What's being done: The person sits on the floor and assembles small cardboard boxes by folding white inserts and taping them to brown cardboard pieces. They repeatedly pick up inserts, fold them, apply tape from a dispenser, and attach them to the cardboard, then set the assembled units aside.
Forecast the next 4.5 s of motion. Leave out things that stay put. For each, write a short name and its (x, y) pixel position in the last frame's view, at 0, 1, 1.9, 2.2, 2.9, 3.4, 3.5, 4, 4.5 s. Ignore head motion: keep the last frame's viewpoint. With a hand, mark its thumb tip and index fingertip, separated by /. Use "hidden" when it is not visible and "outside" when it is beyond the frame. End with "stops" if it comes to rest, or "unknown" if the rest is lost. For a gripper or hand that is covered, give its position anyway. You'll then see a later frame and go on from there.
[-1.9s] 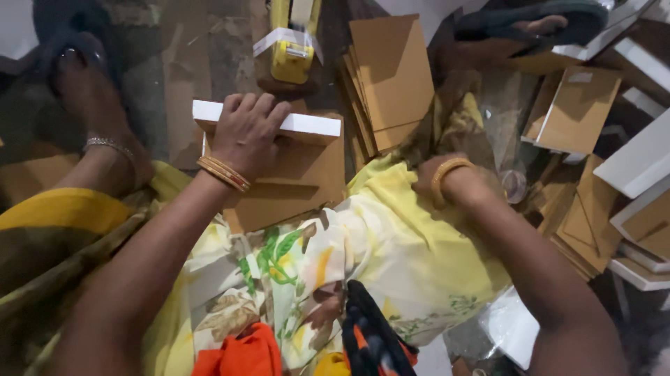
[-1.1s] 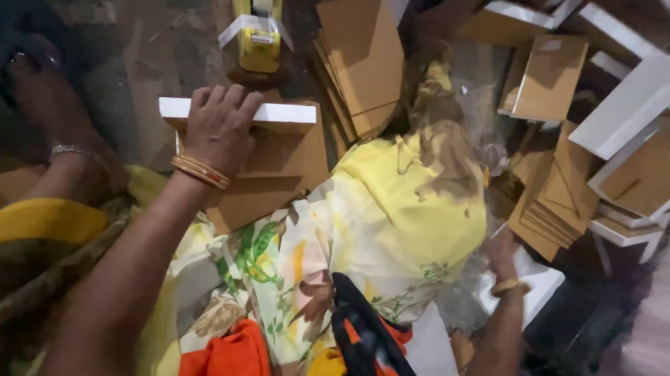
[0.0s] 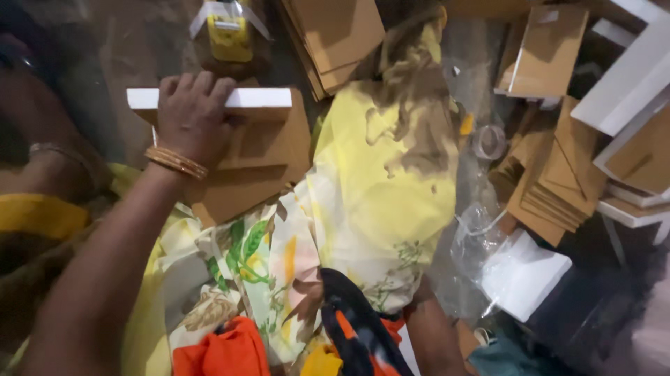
white folded insert with brown cardboard: (224, 131) (221, 135) (223, 136) (212, 142) (207, 139) (222, 133) (225, 138) (215, 134) (222, 146)
left hand: (228, 121)/(233, 88) (219, 117)/(225, 88) (219, 110)/(223, 89) (208, 116)/(216, 91) (203, 111)/(206, 89) (206, 118)/(211, 93) (206, 117)/(210, 92) (209, 114)/(215, 88) (223, 119)/(226, 100)
right hand: (396, 228)/(398, 223) (367, 163)/(374, 150) (306, 116)/(314, 119) (305, 166)/(306, 162) (254, 66)/(254, 67) (281, 119)/(286, 116) (280, 122)/(285, 107) (262, 61)/(264, 24) (279, 102)/(268, 61)

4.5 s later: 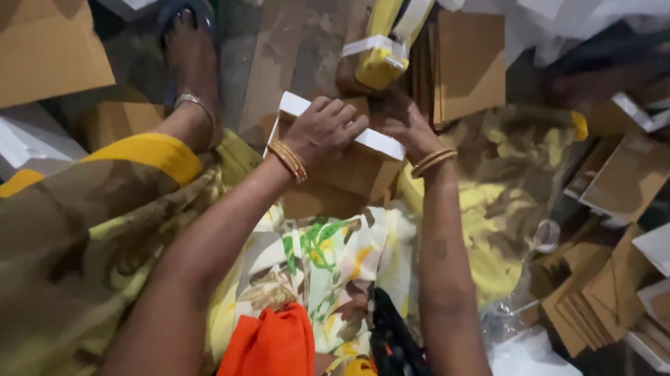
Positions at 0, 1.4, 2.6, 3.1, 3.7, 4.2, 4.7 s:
white folded insert with brown cardboard: (337, 157) (358, 157) (383, 157) (382, 159) (382, 171) stops
left hand: (348, 135)/(360, 122) (328, 121)/(345, 106) (342, 133)/(355, 108) (340, 125)/(354, 103) (342, 153)/(350, 125) (353, 153)/(361, 122) (370, 153)/(378, 127)
right hand: (387, 135)/(392, 97) (397, 52)/(394, 58) (391, 121)/(402, 107) (369, 95)/(390, 51) (368, 112)/(374, 105) (365, 121)/(364, 117) (372, 117)/(367, 110)

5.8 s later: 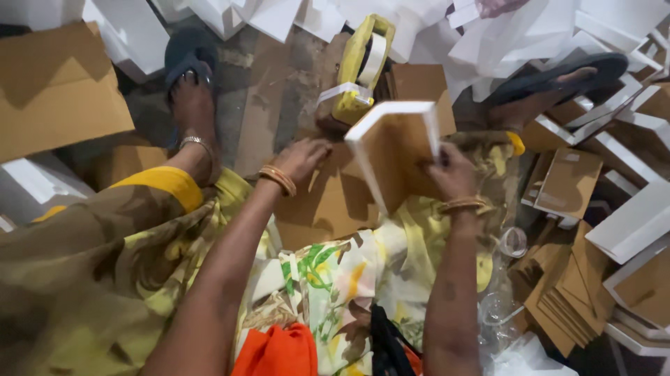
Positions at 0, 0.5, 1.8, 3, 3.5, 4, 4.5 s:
white folded insert: hidden hidden (378, 169) (338, 183) (338, 175) (340, 168) (324, 169)
left hand: (329, 156)/(328, 147) (333, 182)/(330, 144) (284, 173)/(268, 151) (327, 167)/(336, 148) (344, 169)/(354, 141) (319, 157)/(312, 131) (324, 161)/(325, 139)
right hand: (424, 162)/(431, 141) (321, 139)/(336, 105) (423, 204)/(441, 179) (371, 184)/(409, 149) (360, 177)/(387, 143) (364, 170)/(386, 149) (357, 177)/(371, 143)

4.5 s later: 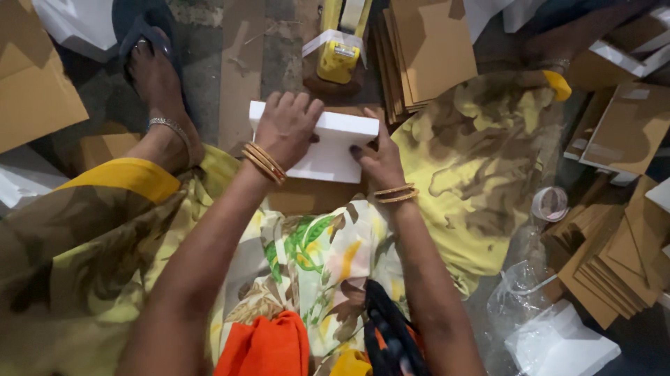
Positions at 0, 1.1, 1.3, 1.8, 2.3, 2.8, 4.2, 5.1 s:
white folded insert: (316, 144) (323, 142) (320, 141) (262, 114) (266, 113) (276, 166) (285, 154) (328, 127)
brown cardboard sheet: (433, 47) (440, 40) (448, 35) (337, 151) (331, 147) (323, 165) (316, 169) (324, 167)
left hand: (314, 135)/(313, 110) (320, 134)/(319, 111) (320, 137)/(318, 111) (315, 128)/(315, 117) (314, 126)/(311, 124) (315, 130)/(315, 122) (321, 125)/(326, 111) (315, 139)/(316, 113)
right hand: (355, 150)/(368, 110) (456, 75)/(501, 57) (463, 78)/(484, 68) (376, 193)/(377, 192) (352, 200)/(353, 161) (345, 210)/(341, 182) (326, 211)/(319, 175) (321, 210)/(301, 171)

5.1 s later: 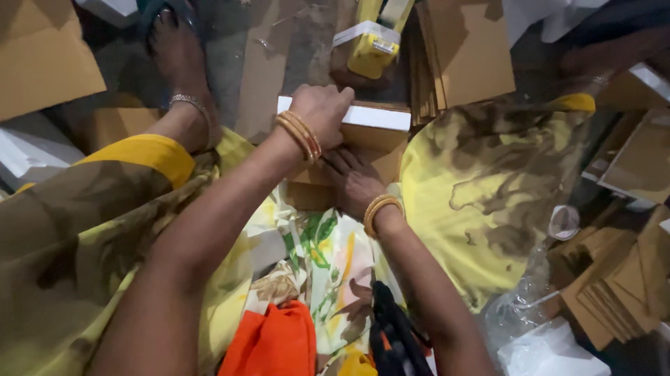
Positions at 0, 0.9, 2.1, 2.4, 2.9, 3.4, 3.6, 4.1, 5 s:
white folded insert: (354, 116) (350, 111) (355, 110) (345, 100) (343, 92) (344, 89) (343, 88) stops
brown cardboard sheet: (351, 157) (342, 150) (347, 148) (338, 139) (337, 130) (335, 129) (331, 126) (324, 119) (326, 124)
left hand: (339, 127)/(343, 101) (336, 125)/(341, 100) (314, 114)/(304, 92) (319, 116)/(296, 89) (317, 109)/(297, 83) (312, 103)/(292, 74) (315, 99)/(314, 64) (332, 92)/(343, 69) (331, 92)/(342, 70)
right hand: (337, 199)/(321, 159) (376, 143)/(404, 125) (378, 144)/(403, 119) (377, 153)/(396, 128) (388, 129)/(432, 83) (390, 119)/(397, 93) (390, 116)/(387, 86) (423, 41)/(417, 45) (379, 120)/(389, 118)

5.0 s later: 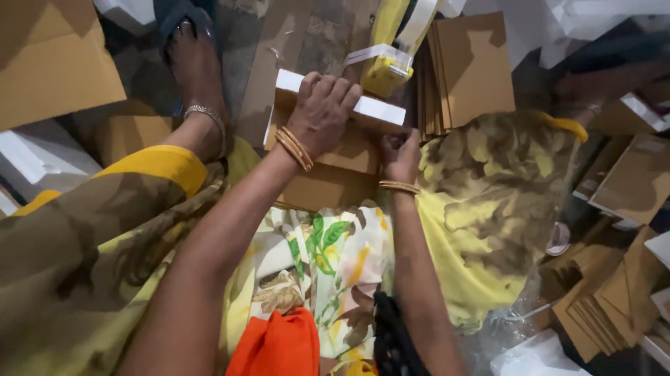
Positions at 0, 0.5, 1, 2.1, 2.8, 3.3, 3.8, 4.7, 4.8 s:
white folded insert: (350, 102) (348, 101) (347, 105) (381, 119) (411, 129) (414, 120) (406, 121) (391, 142) (394, 146)
brown cardboard sheet: (335, 138) (338, 136) (335, 138) (364, 152) (385, 160) (400, 155) (393, 155) (381, 175) (383, 178)
left hand: (343, 109)/(355, 88) (347, 107)/(358, 88) (345, 113)/(358, 94) (332, 111)/(346, 90) (361, 122)/(374, 102) (375, 127)/(374, 102) (358, 124)/(371, 100) (355, 149)/(354, 122) (357, 148)/(355, 121)
right hand: (385, 136)/(396, 134) (403, 102)/(417, 71) (390, 102)/(403, 72) (419, 158)/(414, 132) (381, 134)/(380, 130) (369, 140)/(366, 132) (411, 123)/(414, 115) (378, 120)/(382, 96) (380, 124)/(387, 105)

